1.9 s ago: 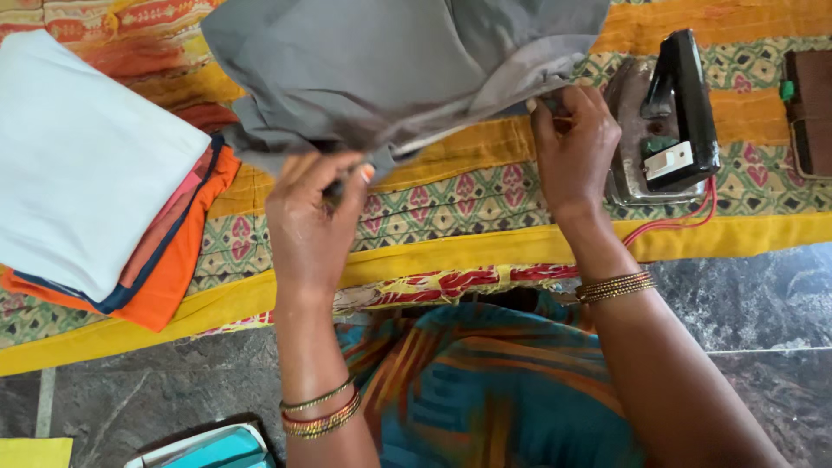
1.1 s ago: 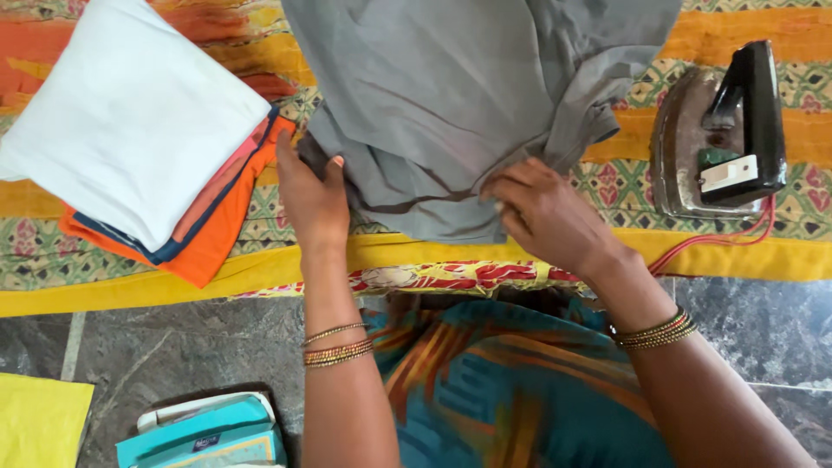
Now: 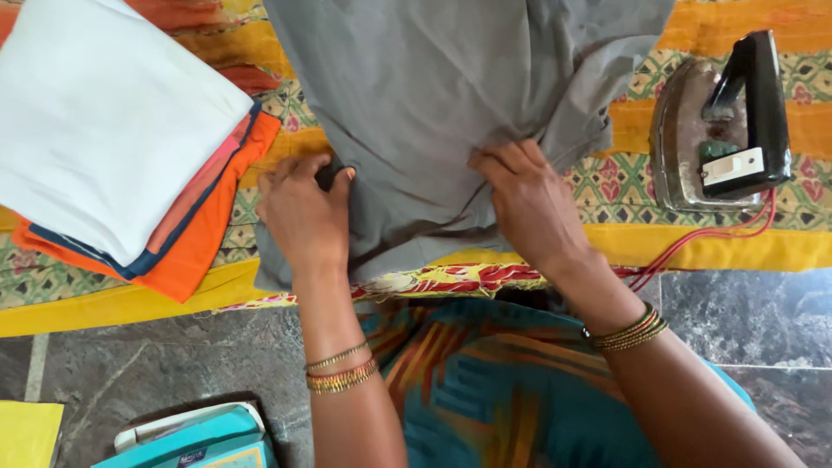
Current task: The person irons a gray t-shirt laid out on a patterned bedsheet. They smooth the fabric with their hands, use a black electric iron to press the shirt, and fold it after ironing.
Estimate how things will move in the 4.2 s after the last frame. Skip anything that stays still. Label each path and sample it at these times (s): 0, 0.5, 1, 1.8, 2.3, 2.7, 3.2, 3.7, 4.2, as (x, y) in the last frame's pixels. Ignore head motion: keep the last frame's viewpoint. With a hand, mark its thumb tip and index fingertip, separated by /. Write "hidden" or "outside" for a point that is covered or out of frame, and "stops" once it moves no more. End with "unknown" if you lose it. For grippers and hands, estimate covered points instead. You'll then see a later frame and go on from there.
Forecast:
gray t-shirt: (435, 104) (431, 108) (429, 102) (436, 96) (433, 95) (416, 90) (409, 74) (411, 62) (412, 57)
left hand: (348, 173)/(324, 159) (262, 149)/(256, 147) (462, 255)/(457, 213) (427, 216)/(430, 218) (511, 153)/(509, 119) (546, 99)/(546, 74) outside outside outside
right hand: (502, 189)/(474, 165) (553, 159)/(550, 100) (566, 178)/(546, 145) (596, 184)/(577, 164) (585, 158)/(603, 126) (602, 167)/(602, 147) (611, 165)/(613, 146) (625, 148)/(631, 119) (593, 162)/(593, 125)

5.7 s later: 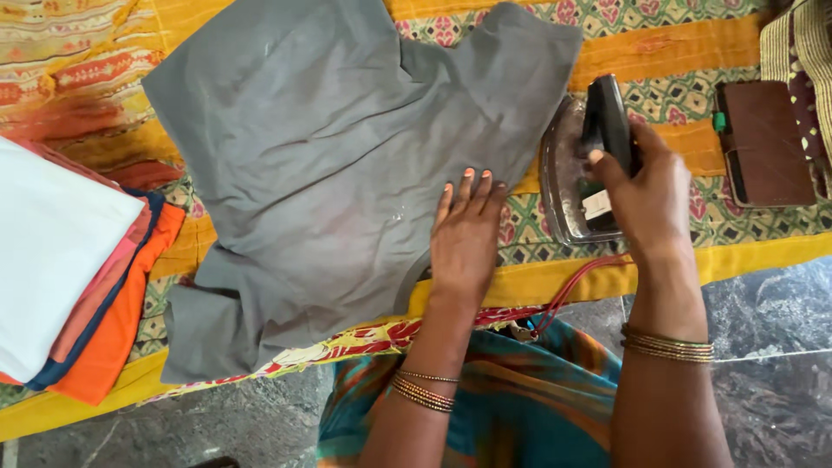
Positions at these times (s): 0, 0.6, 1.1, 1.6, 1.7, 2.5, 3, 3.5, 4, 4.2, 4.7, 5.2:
gray t-shirt: (345, 162) (345, 162) (345, 162) (345, 162) (345, 162) (335, 160) (342, 161) (336, 149) (347, 148) (345, 151) (324, 162) (305, 167)
black-handled electric iron with red cord: (591, 165) (521, 164) (406, 180) (410, 192) (419, 215) (353, 224) (371, 220) (273, 222) (346, 249) (342, 250) (253, 260) (300, 291)
left hand: (489, 216)/(499, 184) (425, 200)/(410, 159) (373, 242)/(330, 203) (364, 243)/(332, 204) (350, 241)/(320, 200) (223, 220)/(196, 212) (187, 201)/(188, 203) (190, 211)/(181, 209) (225, 290)/(194, 280) (213, 295)/(191, 284) (169, 362)/(147, 313) (165, 367)/(131, 333)
right hand: (594, 159)/(618, 120) (529, 169)/(541, 125) (398, 170)/(400, 131) (398, 188)/(399, 157) (417, 218)/(412, 183) (352, 227)/(344, 184) (370, 221)/(362, 179) (269, 221)/(252, 175) (338, 251)/(328, 205) (337, 251)/(327, 206) (239, 262)/(226, 223) (291, 294)/(270, 260)

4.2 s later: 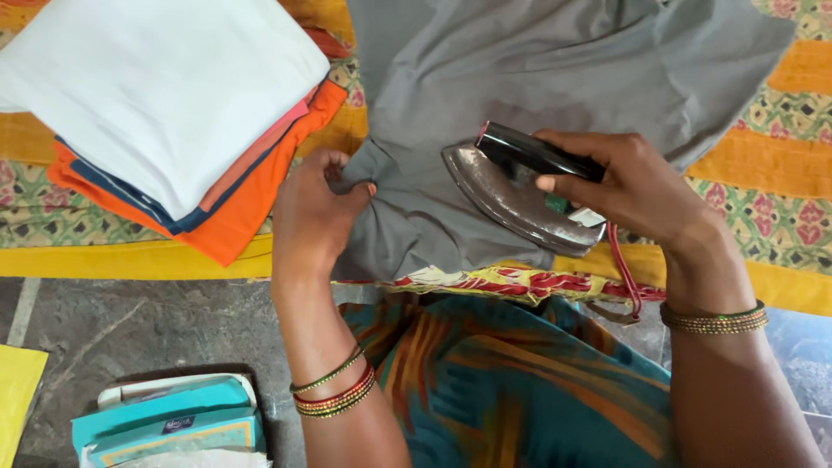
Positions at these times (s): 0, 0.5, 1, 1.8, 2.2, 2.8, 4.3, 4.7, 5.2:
gray t-shirt: (533, 85) (516, 88) (506, 84) (512, 97) (513, 92) (492, 90) stops
black-handled electric iron with red cord: (526, 186) (437, 165) (469, 215) (389, 232) (434, 243) (379, 232) (567, 148) (554, 111) (550, 68)
left hand: (371, 188)/(344, 169) (307, 243)/(293, 184) (305, 247)/(270, 199) (327, 262)/(307, 221) (308, 248)/(296, 213) (239, 130)/(199, 76) (402, 114)/(352, 89) (493, 125)/(461, 80) (504, 140)/(461, 92)
right hand: (543, 184)/(538, 134) (441, 160)/(433, 114) (484, 214)/(458, 170) (403, 237)/(375, 194) (446, 247)/(407, 207) (383, 230)/(359, 178) (570, 138)/(589, 91) (562, 96)/(578, 50) (555, 51)/(574, 5)

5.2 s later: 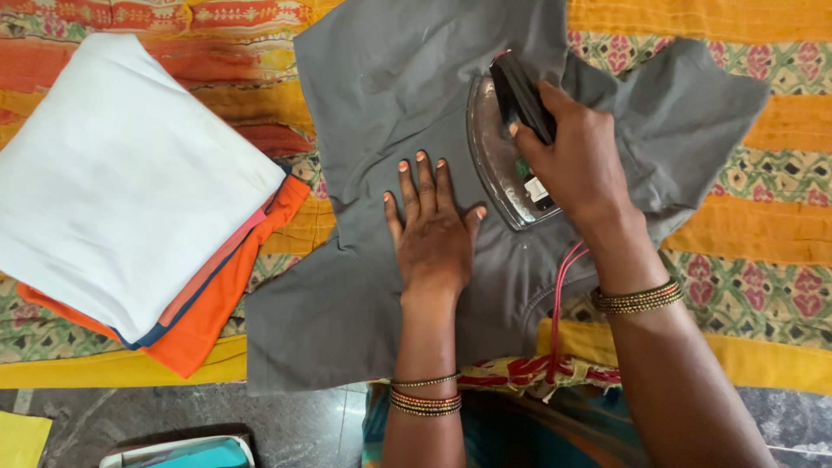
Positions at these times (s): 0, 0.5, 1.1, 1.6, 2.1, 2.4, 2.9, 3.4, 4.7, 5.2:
black-handled electric iron with red cord: (517, 143) (585, 200) (597, 197) (600, 152) (633, 195) (665, 193) (669, 138) (688, 127) (724, 213) (795, 240)
left hand: (481, 205)/(436, 160) (473, 200)/(431, 155) (525, 169)/(508, 123) (532, 176)/(517, 122) (532, 183)/(511, 132) (530, 188)/(505, 138) stops
right hand: (520, 129)/(536, 84) (587, 185)/(603, 145) (608, 185)/(625, 140) (612, 136)/(643, 86) (662, 186)/(683, 137) (694, 181)/(722, 140) (706, 117)/(727, 81) (726, 93)/(736, 65) (757, 202)/(784, 166) outside

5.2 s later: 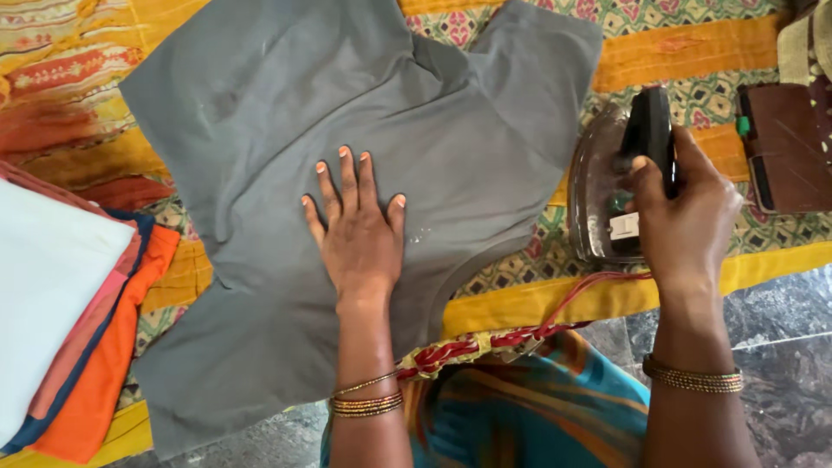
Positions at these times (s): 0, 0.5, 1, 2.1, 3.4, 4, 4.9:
gray t-shirt: (325, 182) (325, 182) (325, 182) (349, 199) (347, 197) (360, 184) (317, 186)
black-handled electric iron with red cord: (624, 179) (651, 168) stops
left hand: (397, 200)/(358, 156) (403, 203)/(362, 160) (395, 208)/(360, 170) (269, 246)/(201, 219) (269, 204)/(231, 175) (345, 215)/(333, 189) (245, 207)/(198, 191)
right hand: (643, 158)/(660, 120) (694, 131)/(729, 102) (478, 197)/(454, 161) (492, 92)/(507, 77) (286, 122)/(260, 99) (267, 136)/(244, 102) (316, 20)/(309, 18)

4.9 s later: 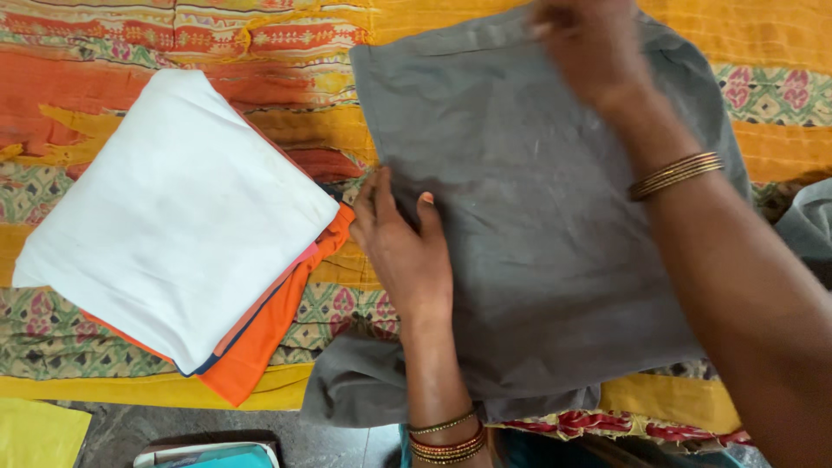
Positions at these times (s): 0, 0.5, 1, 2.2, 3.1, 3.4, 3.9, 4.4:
gray t-shirt: (546, 214) (544, 205) (558, 215) (567, 225) (567, 225) (567, 225) (561, 207) (571, 211)
black-handled electric iron with red cord: outside outside outside outside outside (574, 269) (492, 228) (453, 186)
left hand: (425, 198)/(385, 168) (424, 187)/(420, 163) (433, 192)/(429, 160) (491, 222)/(473, 179) (467, 219)/(459, 184) (411, 228)/(385, 195) (420, 223)/(396, 202) (424, 250)/(409, 225)
right hand: (544, 21)/(538, 17) (621, 13)/(622, 13) (643, 13)/outside outside outside (596, 287)/(594, 218) (498, 232)/(497, 173) (450, 184)/(439, 126)

